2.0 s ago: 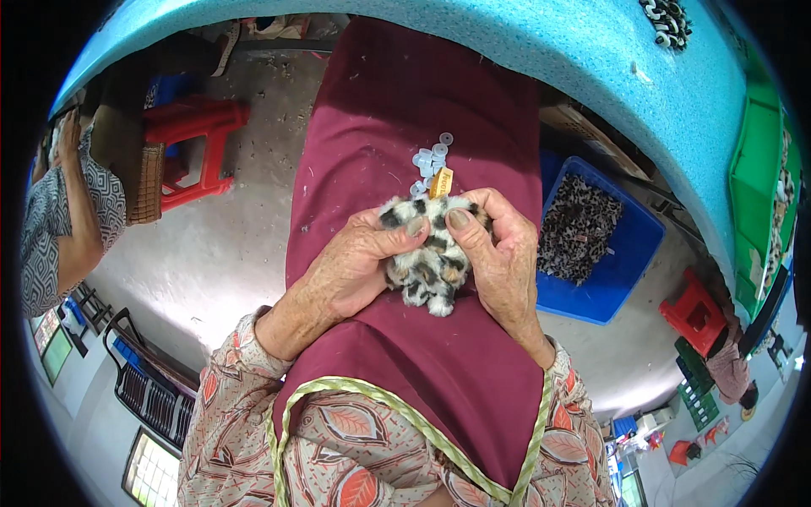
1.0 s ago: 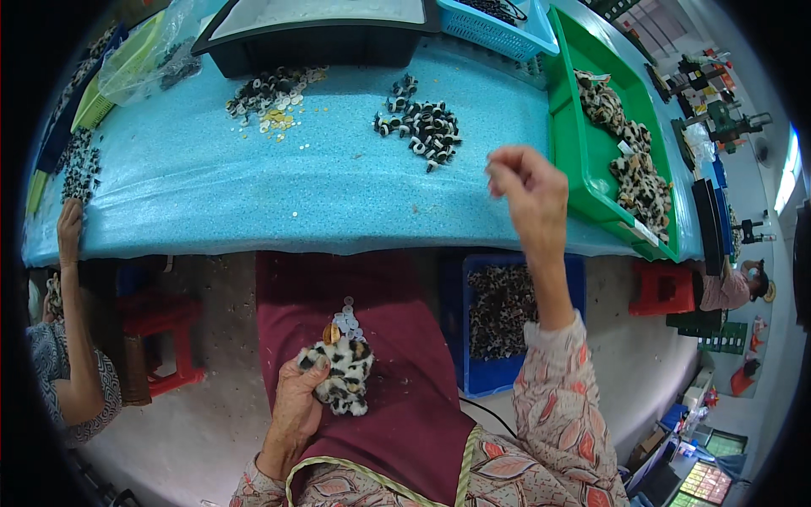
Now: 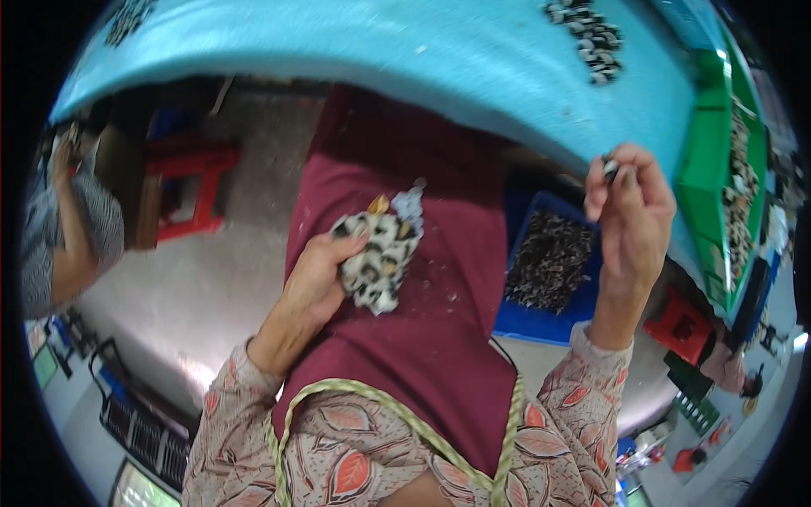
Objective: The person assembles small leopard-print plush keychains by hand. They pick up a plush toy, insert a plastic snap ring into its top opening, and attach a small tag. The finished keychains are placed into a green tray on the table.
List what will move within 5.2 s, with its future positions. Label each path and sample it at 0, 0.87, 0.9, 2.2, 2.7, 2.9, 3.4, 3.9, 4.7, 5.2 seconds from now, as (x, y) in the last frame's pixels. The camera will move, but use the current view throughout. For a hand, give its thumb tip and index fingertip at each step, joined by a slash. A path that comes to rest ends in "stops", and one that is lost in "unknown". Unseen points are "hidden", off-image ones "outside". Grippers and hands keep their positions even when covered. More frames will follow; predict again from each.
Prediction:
leopard-print plush toy: (376, 259) (387, 272) (387, 273) (403, 322) (370, 325) (378, 328) (386, 326) (385, 323) (381, 319) (383, 312)
black plastic toy eye: (611, 167) (406, 272) (406, 273) hidden hidden hidden hidden hidden hidden hidden
translucent plastic washer: hidden hidden hidden (412, 235) (412, 235) (412, 235) (401, 243) (380, 298) (381, 297) hidden
left hand: (362, 234)/(379, 230) (384, 247)/(397, 246) (385, 248)/(397, 247) (400, 325)/(406, 307) (356, 320)/(353, 318) (362, 326)/(363, 324) (372, 330)/(375, 325) (377, 324)/(375, 316) (373, 312)/(372, 306) (378, 319)/(386, 286)
right hand: (615, 164)/(604, 153) (412, 273)/(414, 257) (412, 273)/(415, 258) (423, 301)/(414, 286) (417, 325)/(416, 319) (432, 232)/(433, 227) (409, 249)/(408, 233) (391, 300)/(386, 280) (394, 300)/(390, 284) (401, 296)/(403, 280)

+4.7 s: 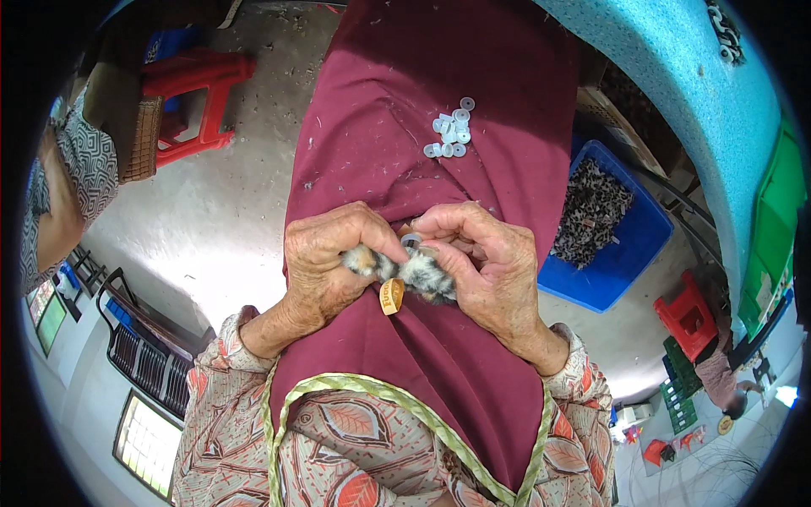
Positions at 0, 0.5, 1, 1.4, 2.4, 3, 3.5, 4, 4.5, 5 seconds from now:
leopard-print plush toy: (408, 269) (410, 259) (417, 255) (421, 252) (425, 245) (430, 242) (431, 244) (435, 246) (429, 246) (428, 225)
black plastic toy eye: hidden hidden hidden hidden hidden (409, 235) (415, 238) (424, 247) (419, 230) (414, 214)
left hand: (398, 259)/(398, 252) (402, 265)/(418, 225) (418, 271)/(414, 237) (431, 270)/(420, 231) (431, 246)/(422, 225) (429, 275)/(451, 225) (445, 268)/(453, 229) (450, 275)/(457, 232) (442, 274)/(447, 237) (432, 242)/(444, 202)
right hand: (426, 245)/(425, 224) (436, 240)/(443, 222) (423, 255)/(437, 233) (428, 266)/(442, 236) (463, 232)/(457, 212) (461, 212)/(467, 189) (466, 197)/(462, 181) (479, 211)/(474, 230) (473, 212)/(465, 227) (747, 135)/(751, 126)

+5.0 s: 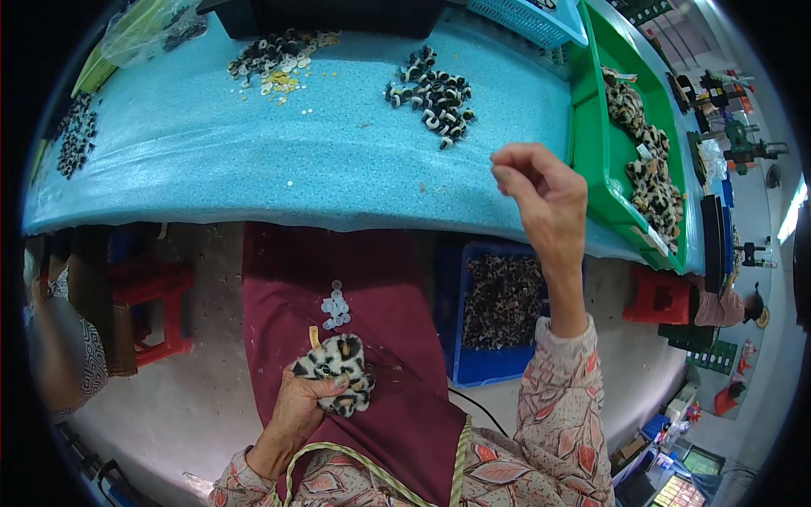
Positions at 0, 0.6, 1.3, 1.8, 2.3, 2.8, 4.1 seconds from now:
leopard-print plush toy: (337, 374) (331, 374) (325, 367) (329, 370) (331, 372) (331, 369) (343, 393)
black plastic toy eye: (445, 143) (460, 152) (428, 283) (351, 368) (356, 362) (354, 368) hidden
left hand: (343, 383)/(342, 356) (334, 379)/(335, 355) (333, 372)/(332, 350) (343, 372)/(335, 355) (343, 379)/(341, 356) (348, 375)/(340, 356) (345, 395)/(339, 373)
right hand: (492, 178)/(491, 167) (465, 157)/(458, 143) (439, 286)/(437, 260) (361, 369)/(352, 340) (363, 364)/(354, 333) (362, 368)/(353, 336) (361, 376)/(354, 362)

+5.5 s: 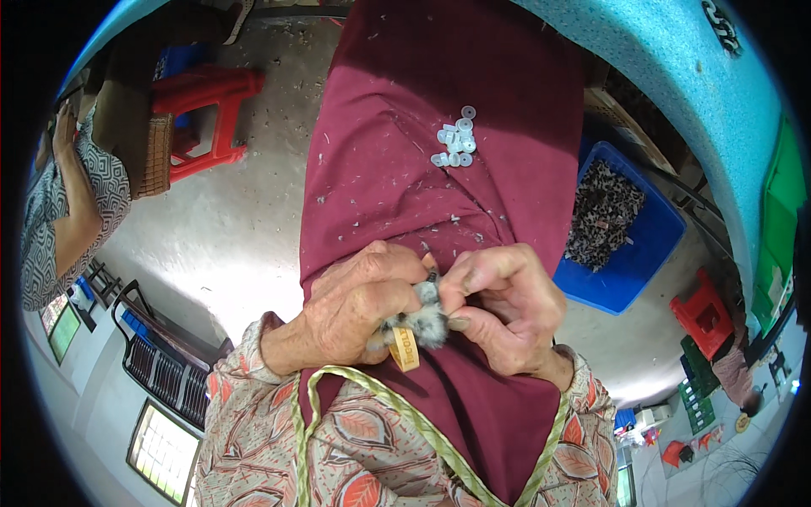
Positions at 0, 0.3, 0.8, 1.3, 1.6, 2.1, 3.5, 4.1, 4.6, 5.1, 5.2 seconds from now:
leopard-print plush toy: (417, 317) (418, 302) (424, 300) (421, 297) (421, 295) (414, 300) (422, 267) (411, 273) stops
left hand: (416, 319)/(419, 301) (407, 294)/(436, 285) (415, 293)/(433, 291) (417, 292)/(430, 289) (418, 296)/(429, 292) (409, 299)/(420, 297) (419, 268)/(424, 234) (409, 278)/(416, 243) (409, 267)/(410, 238) (416, 265)/(410, 233) (417, 265)/(412, 234)
right hand: (448, 310)/(467, 281) (462, 282)/(464, 258) (451, 167)/(445, 149) (452, 164)/(449, 149) (449, 163)/(444, 151) (447, 271)/(433, 259) (428, 286)/(446, 247) (417, 288)/(439, 255) (413, 274)/(434, 245) (418, 275)/(433, 243) (421, 271)/(435, 243)

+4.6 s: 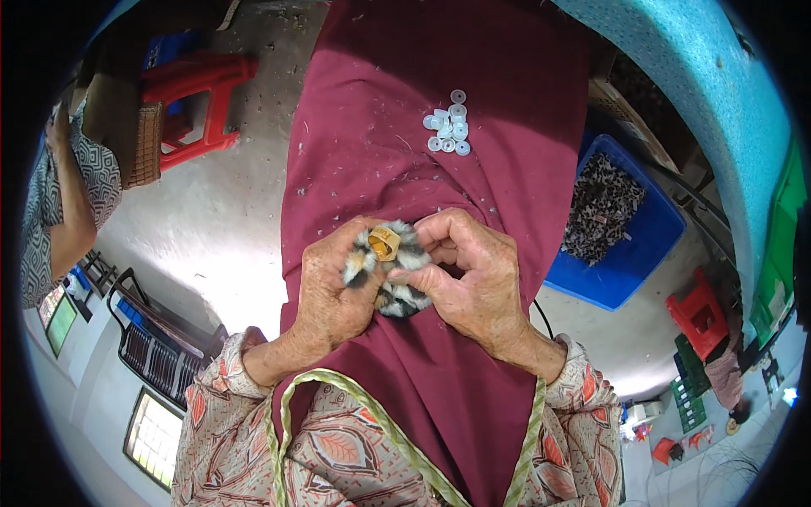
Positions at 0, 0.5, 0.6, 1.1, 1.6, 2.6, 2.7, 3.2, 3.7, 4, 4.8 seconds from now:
leopard-print plush toy: (392, 267) (390, 263) (390, 264) (395, 265) (394, 266) (390, 253) (400, 265) (412, 266) (423, 292) (408, 285) (421, 276)
black plastic toy eye: hidden hidden hidden hidden hidden hidden hidden (406, 259) hidden hidden (450, 260)
black plastic toy eye: hidden hidden hidden hidden hidden hidden hidden (425, 257) (446, 279) (428, 277) (465, 262)
left hand: (391, 264)/(393, 233) (397, 263)/(393, 228) (398, 264)/(395, 229) (400, 264)/(396, 232) (386, 260)/(386, 233) (382, 256)/(402, 219) (384, 264)/(405, 237) (414, 280)/(415, 250) (409, 336)/(434, 263) (393, 322)/(399, 263) (392, 243)/(421, 233)
right hand: (395, 272)/(418, 242) (400, 274)/(416, 239) (404, 268)/(419, 239) (398, 286)/(419, 249) (386, 280)/(416, 248) (423, 225)/(431, 200) (421, 218)/(429, 193) (440, 225)/(429, 206) (443, 250)/(436, 235) (434, 253)/(426, 230) (418, 221)/(426, 211)

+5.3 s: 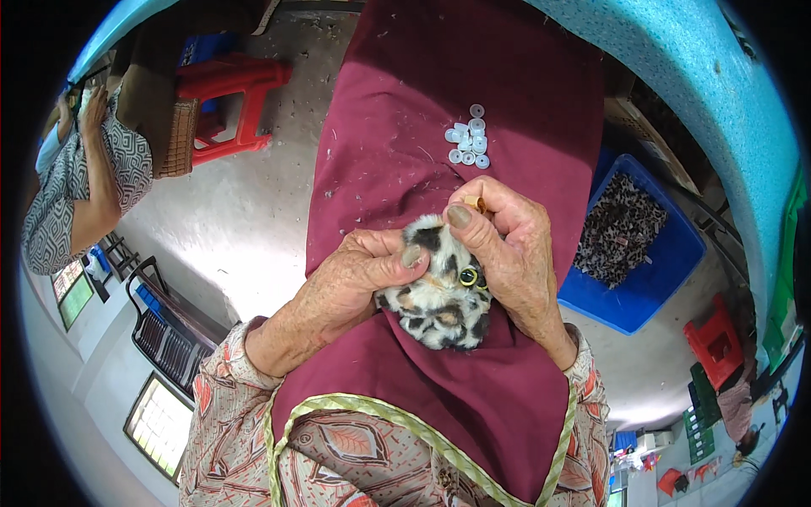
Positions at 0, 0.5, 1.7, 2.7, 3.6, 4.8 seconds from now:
leopard-print plush toy: (438, 283) (443, 283) (435, 258) (439, 264) (427, 237) (429, 227)
black plastic toy eye: (468, 275) (477, 273) hidden (463, 259) hidden (442, 213)
black plastic toy eye: (482, 281) hidden hidden hidden hidden (459, 228)
left hand: (419, 257)/(446, 258) (420, 253)/(444, 256) (417, 228)/(444, 228) (414, 228)/(443, 235) (399, 207)/(429, 197) (395, 191)/(426, 186)
right hand: (444, 209)/(451, 224) (452, 213)/(465, 213) (449, 216)/(463, 222) (452, 215)/(455, 229) (491, 215)/(508, 194) (754, 174)/(757, 144)

